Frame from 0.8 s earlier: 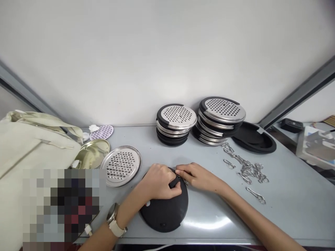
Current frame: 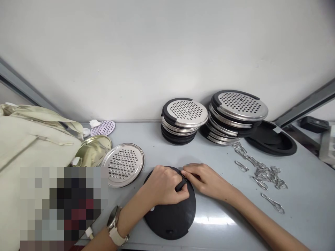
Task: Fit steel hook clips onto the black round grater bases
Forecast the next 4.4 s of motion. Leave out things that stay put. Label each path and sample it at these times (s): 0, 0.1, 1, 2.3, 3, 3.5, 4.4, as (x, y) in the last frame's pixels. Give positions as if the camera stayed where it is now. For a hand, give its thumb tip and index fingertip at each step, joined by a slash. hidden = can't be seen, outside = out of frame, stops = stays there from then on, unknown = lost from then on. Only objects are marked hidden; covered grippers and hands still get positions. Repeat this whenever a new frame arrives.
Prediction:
left hand: (182, 184)/(175, 188) (182, 184)/(175, 188) (182, 182)/(176, 183) (184, 183)/(176, 184) (183, 183)/(182, 179) stops
right hand: (184, 172)/(194, 183) (184, 171)/(194, 182) (184, 170)/(192, 182) (185, 174)/(190, 184) (189, 178)/(194, 186) stops

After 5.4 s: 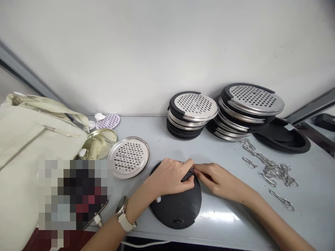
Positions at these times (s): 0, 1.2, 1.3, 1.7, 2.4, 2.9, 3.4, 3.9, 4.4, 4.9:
left hand: (190, 177)/(187, 173) (194, 178)/(192, 173) (194, 178)/(192, 173) (194, 179)/(195, 173) (194, 179)/(197, 175) (195, 179)/(196, 173) (195, 179)/(199, 169) (195, 180)/(200, 168) (194, 178)/(196, 170) (193, 176)/(192, 170)
right hand: (196, 172)/(201, 182) (196, 172)/(200, 183) (196, 173)/(200, 183) (197, 176)/(203, 184) (198, 175)/(206, 184) (201, 177)/(206, 185) (200, 176)/(204, 183) (196, 171)/(198, 178) (196, 169)/(200, 175) (198, 171)/(203, 176)

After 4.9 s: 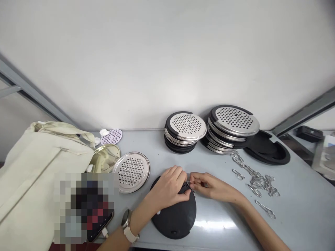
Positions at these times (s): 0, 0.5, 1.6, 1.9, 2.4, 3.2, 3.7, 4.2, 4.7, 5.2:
left hand: (188, 191)/(187, 185) (186, 192)/(183, 190) (184, 192)/(181, 193) (184, 192)/(179, 193) (185, 192)/(182, 190) (185, 192)/(180, 193) (185, 192)/(180, 191) (185, 191)/(180, 190) (185, 190)/(181, 191) (185, 189)/(188, 178)
right hand: (192, 186)/(197, 190) (191, 182)/(197, 187) (189, 185)/(197, 191) (188, 185)/(196, 193) (189, 183)/(188, 192) (188, 183)/(194, 193) (188, 185)/(196, 194) (188, 185)/(196, 192) (188, 184)/(194, 191) (188, 182)/(188, 189)

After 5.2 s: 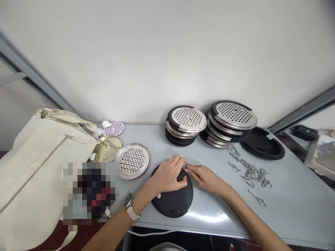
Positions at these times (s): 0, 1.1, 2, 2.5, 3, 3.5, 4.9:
left hand: (184, 176)/(186, 166) (184, 177)/(193, 161) (184, 177)/(195, 166) (184, 177)/(190, 174) (184, 178)/(190, 174) (184, 177)/(189, 173) (186, 176)/(190, 169)
right hand: (187, 170)/(186, 177) (190, 175)/(193, 180) (190, 175)/(194, 183) (190, 175)/(194, 183) (190, 175)/(192, 182) (190, 175)/(192, 182) (190, 175)/(197, 183)

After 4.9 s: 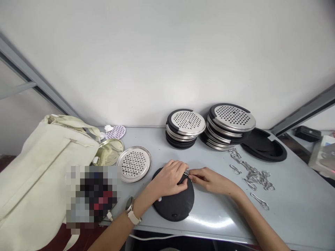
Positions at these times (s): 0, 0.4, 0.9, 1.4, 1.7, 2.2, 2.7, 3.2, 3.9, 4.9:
right hand: (191, 177)/(198, 186) (191, 178)/(199, 186) (191, 178)/(199, 187) (192, 178)/(199, 186) (192, 179)/(197, 186) (191, 178)/(197, 186) (193, 180)/(201, 185) (192, 178)/(199, 184) (191, 178)/(198, 185) (190, 178)/(189, 175)

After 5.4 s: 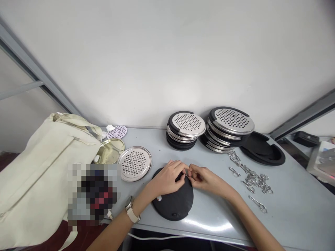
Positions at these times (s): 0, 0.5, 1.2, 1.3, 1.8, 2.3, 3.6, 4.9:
left hand: (183, 175)/(189, 174) (183, 170)/(188, 170) (185, 180)/(179, 180) (185, 179)/(179, 180) (184, 179)/(183, 172) (184, 179)/(183, 173) (184, 180)/(182, 174) (185, 181)/(182, 178)
right hand: (192, 179)/(193, 179) (189, 175)/(192, 179) (187, 175)/(195, 182) (187, 174)/(194, 183) (189, 176)/(195, 184) (189, 178)/(196, 186) (188, 176)/(192, 183) (189, 178)/(196, 184)

